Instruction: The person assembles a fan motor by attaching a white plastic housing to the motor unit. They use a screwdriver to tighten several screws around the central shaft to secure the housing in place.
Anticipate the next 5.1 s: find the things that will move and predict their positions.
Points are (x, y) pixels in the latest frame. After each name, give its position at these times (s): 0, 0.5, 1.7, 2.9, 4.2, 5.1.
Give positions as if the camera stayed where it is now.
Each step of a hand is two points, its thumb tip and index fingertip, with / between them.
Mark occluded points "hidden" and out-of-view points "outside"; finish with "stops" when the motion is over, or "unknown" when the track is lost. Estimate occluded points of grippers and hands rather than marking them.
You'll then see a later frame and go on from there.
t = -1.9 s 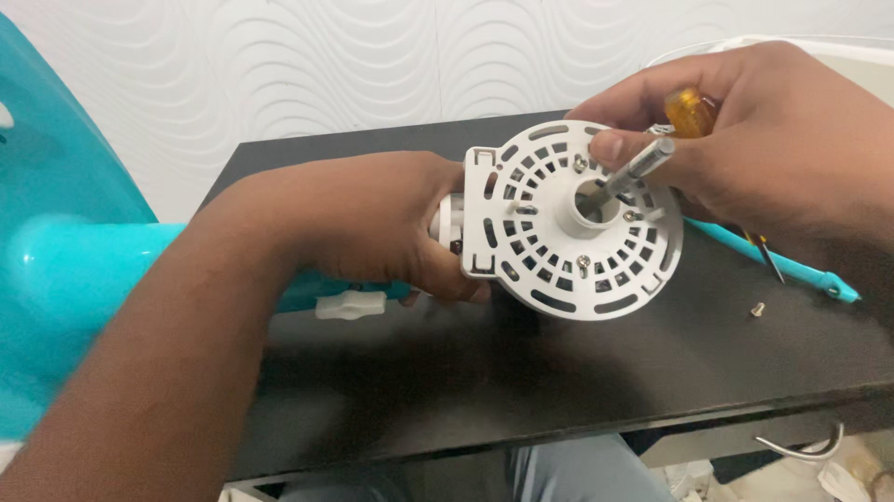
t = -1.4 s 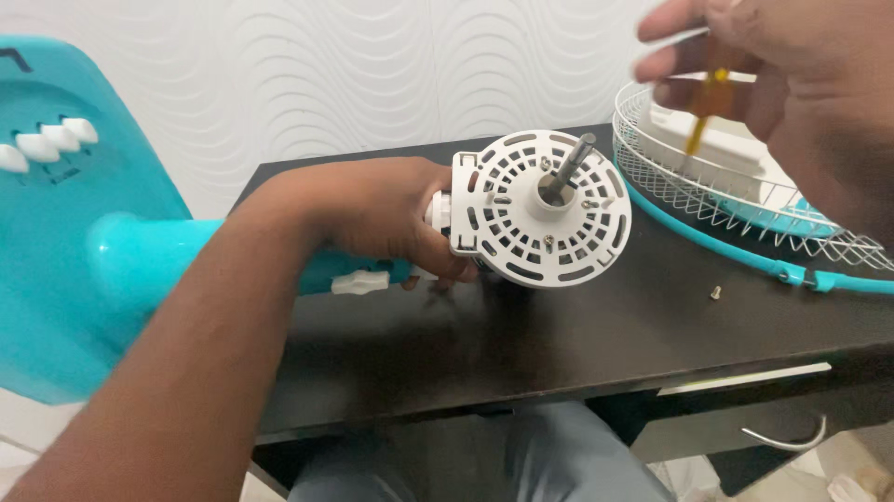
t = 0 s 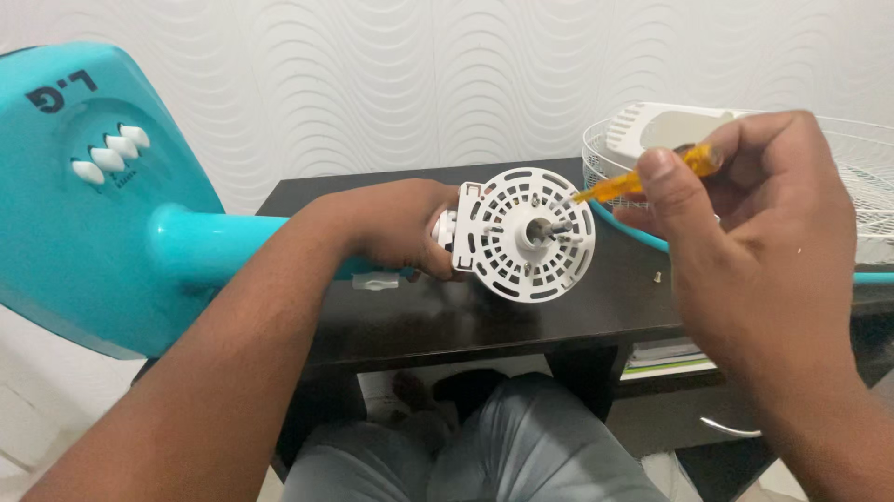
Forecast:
teal table fan body with white motor housing: (230, 250) (226, 253) (237, 253) (240, 261) (256, 264) (251, 266)
yellow screwdriver: (629, 184) (609, 231) (610, 219) (612, 215) (636, 246) (636, 254)
small silver screw: (535, 201) (535, 201) (534, 211) (540, 216) (561, 229) (561, 233)
left hand: (449, 280)/(465, 234) (439, 285)/(457, 248) (445, 287)/(455, 250) (450, 290)/(465, 250) (462, 299)/(467, 248) (464, 305)/(491, 235)
right hand: (657, 151)/(698, 157) (626, 262)/(640, 212) (611, 234)/(633, 210) (625, 218)/(658, 193) (655, 270)/(698, 236) (658, 275)/(699, 262)

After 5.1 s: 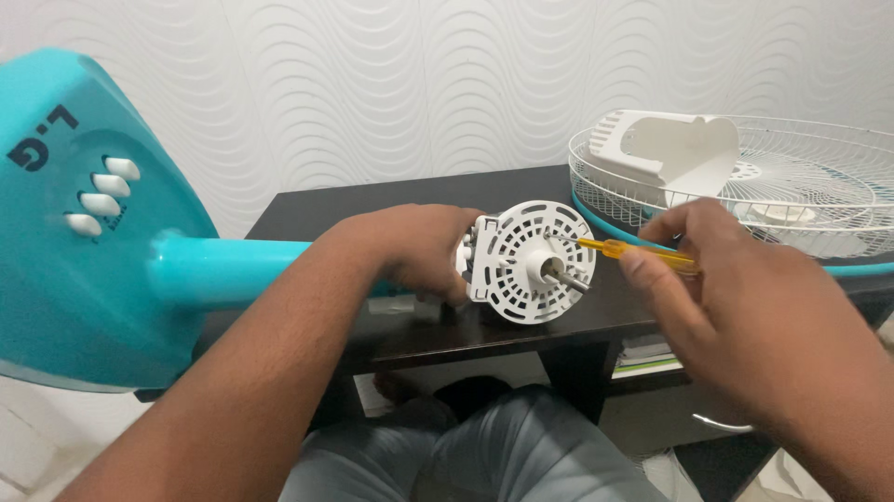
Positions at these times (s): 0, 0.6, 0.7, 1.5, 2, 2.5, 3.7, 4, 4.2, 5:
teal table fan body with white motor housing: (246, 272) (262, 271) (263, 274) stops
yellow screwdriver: (623, 251) (638, 263) (638, 262) (635, 275) (638, 268) (634, 269) (638, 274) (626, 269) (636, 274) (635, 262)
small silver screw: (550, 233) (565, 240) (566, 242) (574, 246) (574, 249) (570, 248) stops
left hand: (458, 305)/(483, 236) (474, 304)/(500, 234) (477, 303)/(500, 236) (476, 309)/(505, 229) (479, 307)/(502, 235) (477, 307)/(503, 229) (477, 309)/(502, 235) stops
right hand: (645, 270)/(683, 257) (648, 284)/(687, 261) (642, 271)/(678, 255) (657, 288)/(683, 289) (673, 284)/(703, 306) (658, 289)/(694, 298) (643, 299)/(668, 270) (643, 283)/(670, 279) (638, 294)/(668, 262) (638, 282)/(669, 260)

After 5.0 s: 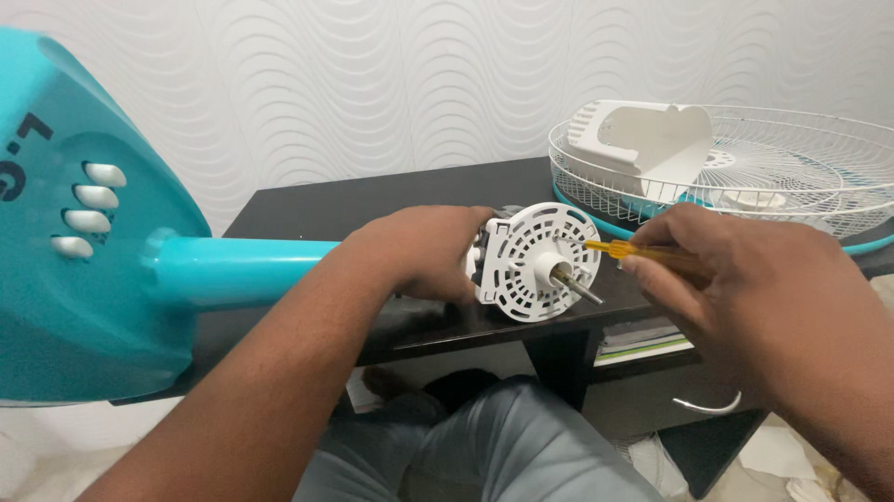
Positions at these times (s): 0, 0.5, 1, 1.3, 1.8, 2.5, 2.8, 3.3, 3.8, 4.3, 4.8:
teal table fan body with white motor housing: (257, 273) (259, 272) (255, 275) (253, 258) (230, 263) (233, 257) (232, 258) (219, 260) (232, 264) (227, 265) (232, 272)
yellow screwdriver: (627, 251) (625, 255) (625, 253) (645, 272) (659, 230) (615, 241) (653, 242) (683, 103) (646, 173) (609, 188) (603, 196)
small silver screw: hidden hidden hidden hidden (625, 265) (612, 231) (603, 205) (580, 145) (535, 220) (514, 226) (513, 233)
small silver screw: (559, 237) (558, 236) (557, 235) (552, 205) (552, 205) (552, 205) (552, 205) (552, 205) hidden hidden hidden
left hand: (472, 300)/(493, 228) (471, 298)/(494, 225) (476, 296)/(492, 227) (458, 291)/(483, 251) (450, 282)/(465, 249) (449, 280)/(464, 248) (453, 281)/(468, 247) (476, 300)/(474, 260) (481, 308)/(480, 255) stops
right hand: (630, 271)/(661, 249) (620, 281)/(651, 257) (618, 261)/(646, 260) (641, 279)/(651, 230) (626, 276)/(638, 259) (601, 284)/(607, 271) (614, 262)/(626, 262) (585, 154)/(608, 138) (535, 236)/(545, 209) (523, 241)/(524, 226) (523, 252)/(520, 235)

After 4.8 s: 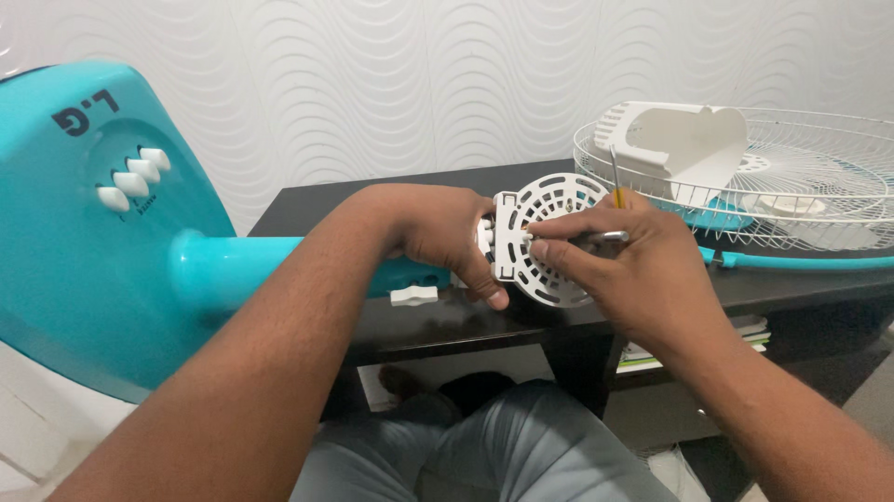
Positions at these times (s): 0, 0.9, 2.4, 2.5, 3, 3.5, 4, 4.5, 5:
yellow screwdriver: (620, 199) (617, 181) (616, 175) (613, 174) (607, 170) (618, 180) (618, 185) stops
right hand: (538, 256)/(535, 239) (551, 251)/(559, 235) (547, 239)/(563, 241) (542, 236)/(558, 239) (538, 236)/(559, 244) (551, 253)/(547, 231) (543, 252)/(558, 240) (550, 252)/(558, 238) (555, 253)/(558, 237)

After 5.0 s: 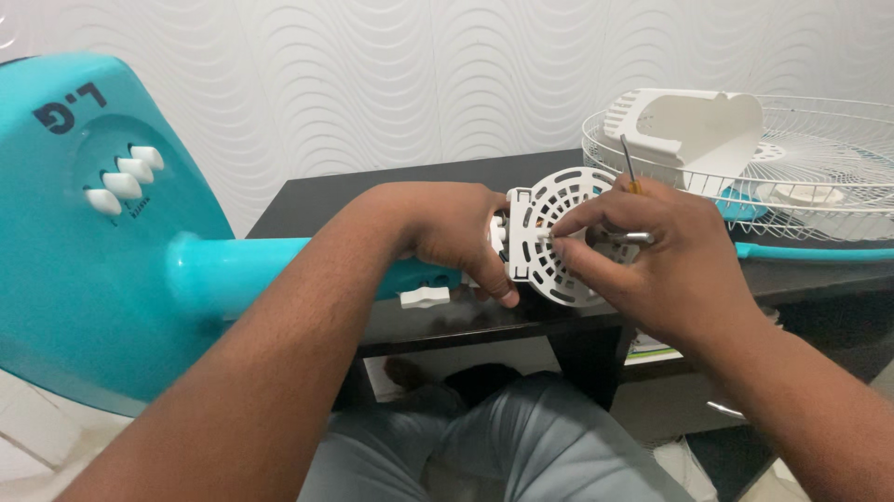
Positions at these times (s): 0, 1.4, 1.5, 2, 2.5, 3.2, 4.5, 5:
yellow screwdriver: (634, 185) (633, 188) (627, 186) (626, 182) (628, 188) (719, 174) (622, 218) (601, 222)
left hand: (511, 310)/(514, 257) (509, 311)/(508, 255) (508, 312)/(513, 259) (510, 310)/(510, 258) (507, 312)/(510, 259) (499, 305)/(495, 254) (502, 304)/(500, 251) (501, 307)/(505, 258)
right hand: (563, 250)/(567, 233) (564, 249)/(566, 236) (558, 251)/(565, 235) (553, 248)/(563, 233) (553, 249)/(564, 231) (688, 189)/(668, 155) (637, 249)/(634, 214) (620, 234)/(659, 203)

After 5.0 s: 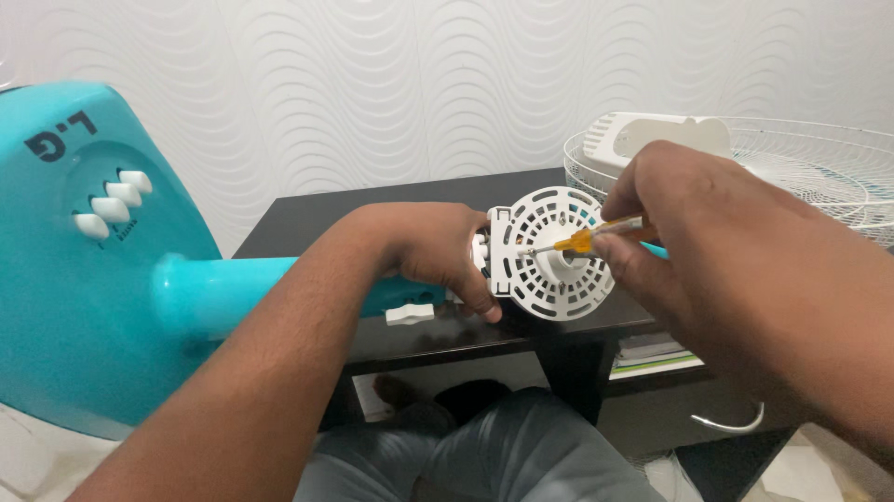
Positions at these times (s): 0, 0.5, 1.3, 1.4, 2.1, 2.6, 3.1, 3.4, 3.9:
left hand: (491, 325)/(495, 275) (492, 324)/(495, 271) (484, 323)/(494, 275) (486, 320)/(487, 254) (487, 321)/(492, 272) stops
right hand: (606, 252)/(643, 221) (588, 234)/(611, 183) (609, 211)/(662, 218) (609, 195)/(661, 205) (594, 190)/(653, 177) (595, 238)/(626, 197) (613, 236)/(644, 211) (584, 218)/(599, 183) (613, 228)/(638, 194)

